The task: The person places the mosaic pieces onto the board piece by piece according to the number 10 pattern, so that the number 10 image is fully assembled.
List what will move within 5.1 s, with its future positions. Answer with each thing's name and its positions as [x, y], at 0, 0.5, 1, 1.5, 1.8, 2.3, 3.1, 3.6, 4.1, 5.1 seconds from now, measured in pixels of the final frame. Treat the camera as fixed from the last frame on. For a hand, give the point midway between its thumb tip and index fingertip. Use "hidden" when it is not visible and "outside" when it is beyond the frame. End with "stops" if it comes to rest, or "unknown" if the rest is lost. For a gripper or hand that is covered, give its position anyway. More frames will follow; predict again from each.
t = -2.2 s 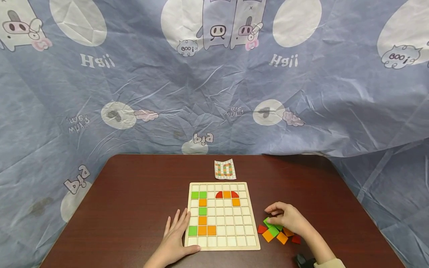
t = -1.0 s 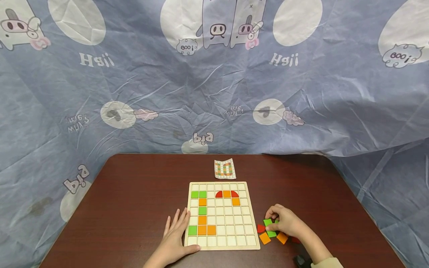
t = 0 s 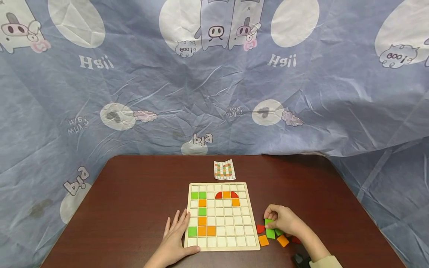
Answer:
green square tile: [269, 223] [254, 205] [239, 203] [237, 210] stops
right hand: [271, 224] [258, 206] [245, 204] [241, 209] [240, 210] [241, 210] [260, 209] [272, 223] [279, 232] [281, 233]

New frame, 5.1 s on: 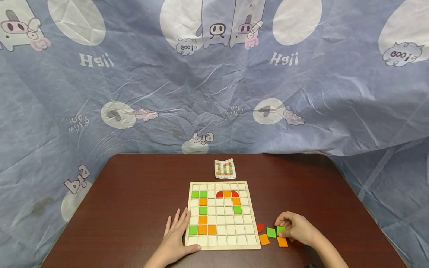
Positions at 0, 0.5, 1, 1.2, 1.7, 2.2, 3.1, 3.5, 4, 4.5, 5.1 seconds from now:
green square tile: [281, 231] [272, 219] [256, 211] [252, 211] [242, 216] [239, 219] stops
right hand: [282, 233] [274, 219] [260, 209] [256, 209] [246, 214] [242, 218] [241, 218] [249, 211] [261, 215] [262, 227] [263, 229]

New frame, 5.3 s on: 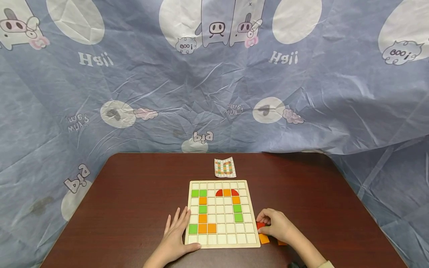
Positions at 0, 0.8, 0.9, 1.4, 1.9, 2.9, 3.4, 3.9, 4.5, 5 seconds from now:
red quarter-circle tile: [260, 225] [254, 212] [250, 214] [240, 225] stops
green square tile: [270, 232] [270, 232] [270, 232] [270, 232] [270, 232] [270, 232] [270, 232] [271, 233] [270, 226] [251, 215]
right hand: [263, 228] [258, 213] [254, 215] [243, 225] [242, 227] [269, 230] [271, 237] [272, 237] [270, 229] [254, 214]

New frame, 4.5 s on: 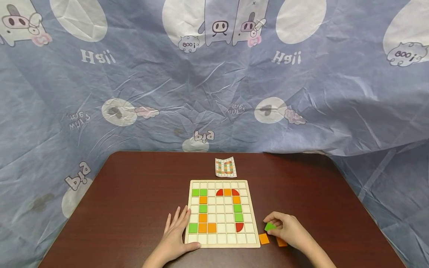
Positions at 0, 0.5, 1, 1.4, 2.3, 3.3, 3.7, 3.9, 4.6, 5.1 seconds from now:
green square tile: [270, 227] [251, 215] [236, 215] [230, 224] stops
red quarter-circle tile: [299, 241] [299, 241] [299, 241] [299, 241] [299, 241] [299, 241] [299, 241] [299, 239] [300, 241] [275, 217]
right hand: [270, 229] [255, 214] [240, 215] [234, 223] [233, 227] [288, 219] [296, 228] [299, 235] [304, 242] [277, 218]

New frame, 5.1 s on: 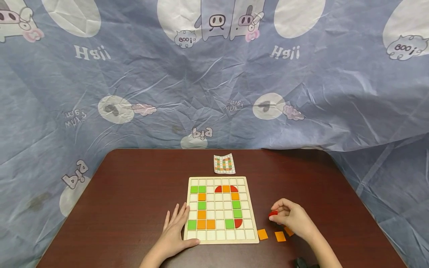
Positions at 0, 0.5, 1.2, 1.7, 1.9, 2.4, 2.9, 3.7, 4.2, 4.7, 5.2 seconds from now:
red quarter-circle tile: [273, 214] [242, 205] [221, 219] [219, 223] stops
orange square tile: [263, 234] [263, 234] [263, 234] [263, 234] [263, 234] [263, 234] [263, 234] [262, 234] [264, 230] [255, 213] [234, 206]
right hand: [275, 215] [247, 207] [225, 221] [225, 224] [224, 224] [225, 224] [255, 215] [266, 238] [266, 234] [258, 213] [238, 206]

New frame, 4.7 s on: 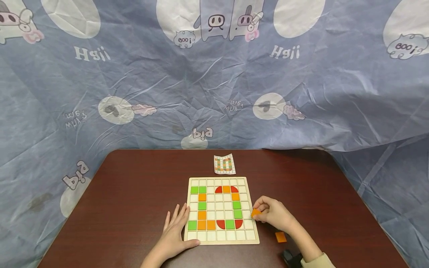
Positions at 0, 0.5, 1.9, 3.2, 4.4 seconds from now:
orange square tile: [255, 214] [234, 207] [220, 215] stops
orange square tile: [290, 230] [290, 230] [290, 230] [290, 229] [283, 212]
right hand: [258, 214] [238, 207] [227, 208] [292, 227] [285, 212]

